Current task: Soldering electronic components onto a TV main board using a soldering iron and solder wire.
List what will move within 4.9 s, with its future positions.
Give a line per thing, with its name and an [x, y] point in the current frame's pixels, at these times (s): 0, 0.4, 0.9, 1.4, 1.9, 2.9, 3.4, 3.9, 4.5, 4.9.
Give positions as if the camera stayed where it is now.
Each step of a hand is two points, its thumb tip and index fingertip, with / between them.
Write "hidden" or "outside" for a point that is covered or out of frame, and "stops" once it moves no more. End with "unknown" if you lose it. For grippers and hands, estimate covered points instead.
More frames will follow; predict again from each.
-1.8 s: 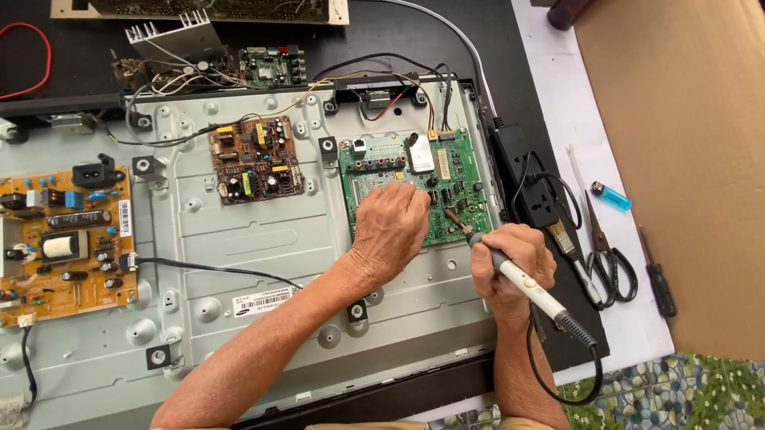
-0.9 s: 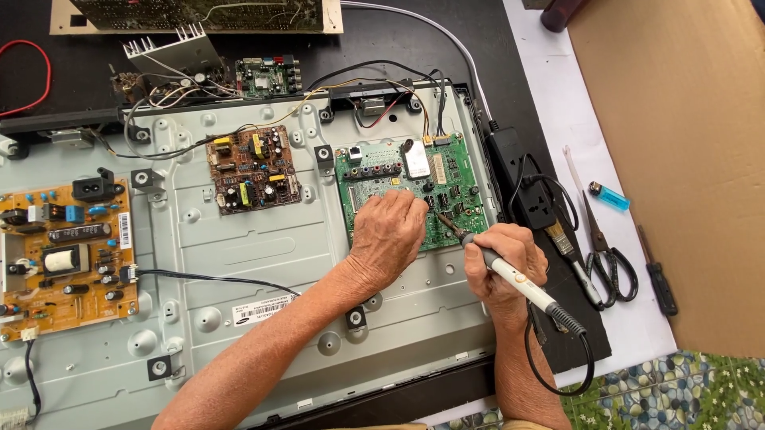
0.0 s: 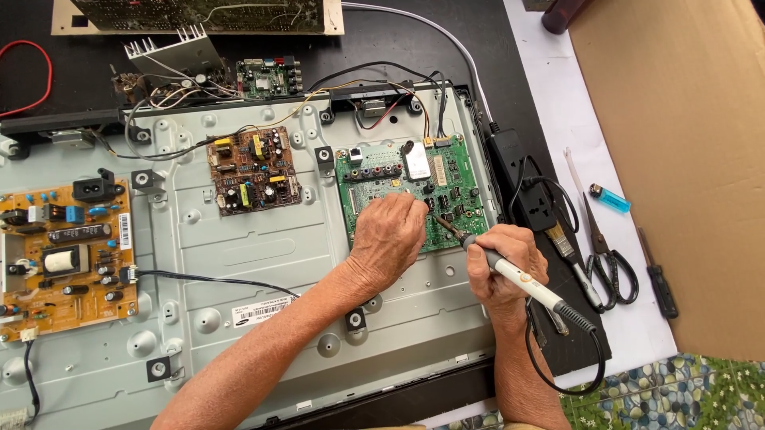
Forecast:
white and grey soldering iron: [507, 270] [507, 268] [506, 267] [508, 267] [524, 270] [540, 269] [533, 271] stops
left hand: [416, 222]/[414, 219] [414, 221]/[412, 221] [414, 223]/[414, 221] [415, 224]/[414, 222] [415, 223]/[414, 222] [421, 241]/[412, 241] [420, 245]/[412, 244] [419, 246]/[411, 244] [420, 247]/[411, 247] [423, 251]/[414, 251]
right hand: [471, 243]/[479, 240] [470, 244]/[481, 238] [468, 241]/[479, 237] [472, 242]/[481, 238] [487, 246]/[491, 240] [509, 252]/[506, 253] [499, 254]/[498, 254] stops

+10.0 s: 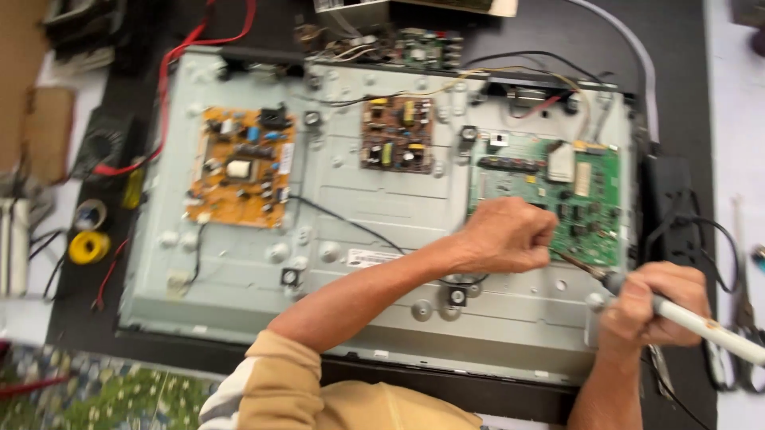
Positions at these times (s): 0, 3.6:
white and grey soldering iron: [675, 313] [618, 276]
right hand: [640, 280]/[638, 280] [619, 275]/[635, 254]

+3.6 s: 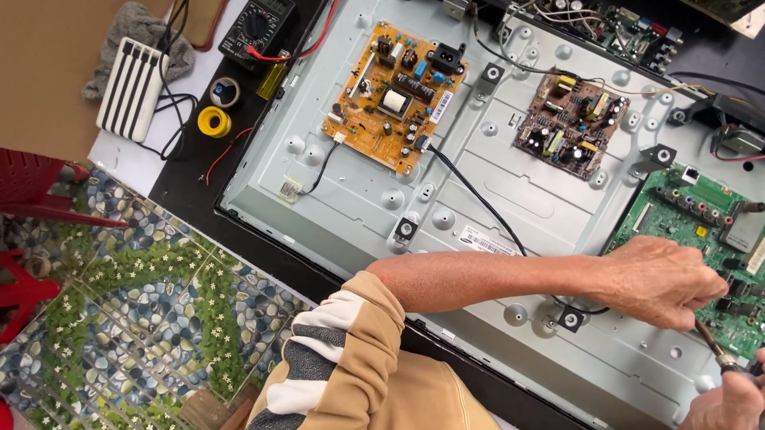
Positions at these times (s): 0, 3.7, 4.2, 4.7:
white and grey soldering iron: [732, 368] hidden outside outside
left hand: [673, 304]/[678, 302] [669, 295]/[673, 292] [687, 297]/[695, 306] [726, 230]/[724, 233]

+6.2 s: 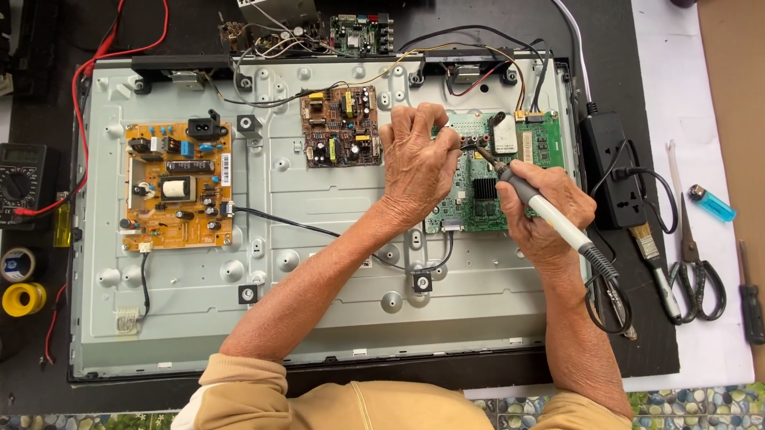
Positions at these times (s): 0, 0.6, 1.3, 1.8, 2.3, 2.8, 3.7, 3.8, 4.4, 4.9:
white and grey soldering iron: [539, 205] [539, 208] [537, 209] [537, 210] [530, 213] [520, 208] [517, 211] [519, 211] [531, 214] [527, 214]
left hand: [452, 152]/[447, 153] [453, 153]/[445, 153] [456, 154]/[448, 157] [454, 153]/[445, 156] [444, 152]/[437, 155] [443, 153]/[438, 155] [446, 149]/[435, 145] stops
right hand: [497, 181]/[512, 165] [498, 184]/[513, 168] [499, 183]/[510, 168] [499, 183]/[512, 167] [486, 187]/[502, 172] [481, 181]/[494, 167] [478, 193]/[496, 171] [480, 190]/[497, 170] [488, 194]/[508, 173] [484, 193]/[504, 172]

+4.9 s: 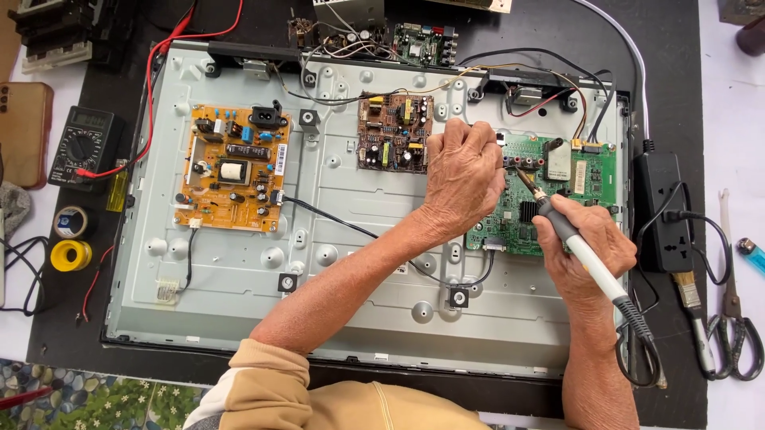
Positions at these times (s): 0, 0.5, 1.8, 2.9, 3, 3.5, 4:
white and grey soldering iron: [577, 245] [571, 244] [563, 260] [559, 256] [559, 258] stops
right hand: [535, 217]/[559, 199] [531, 215]/[552, 199] [534, 218]/[544, 210] [531, 216]/[539, 206] [530, 218]/[538, 206] [528, 221]/[539, 212] [531, 221]/[541, 211]

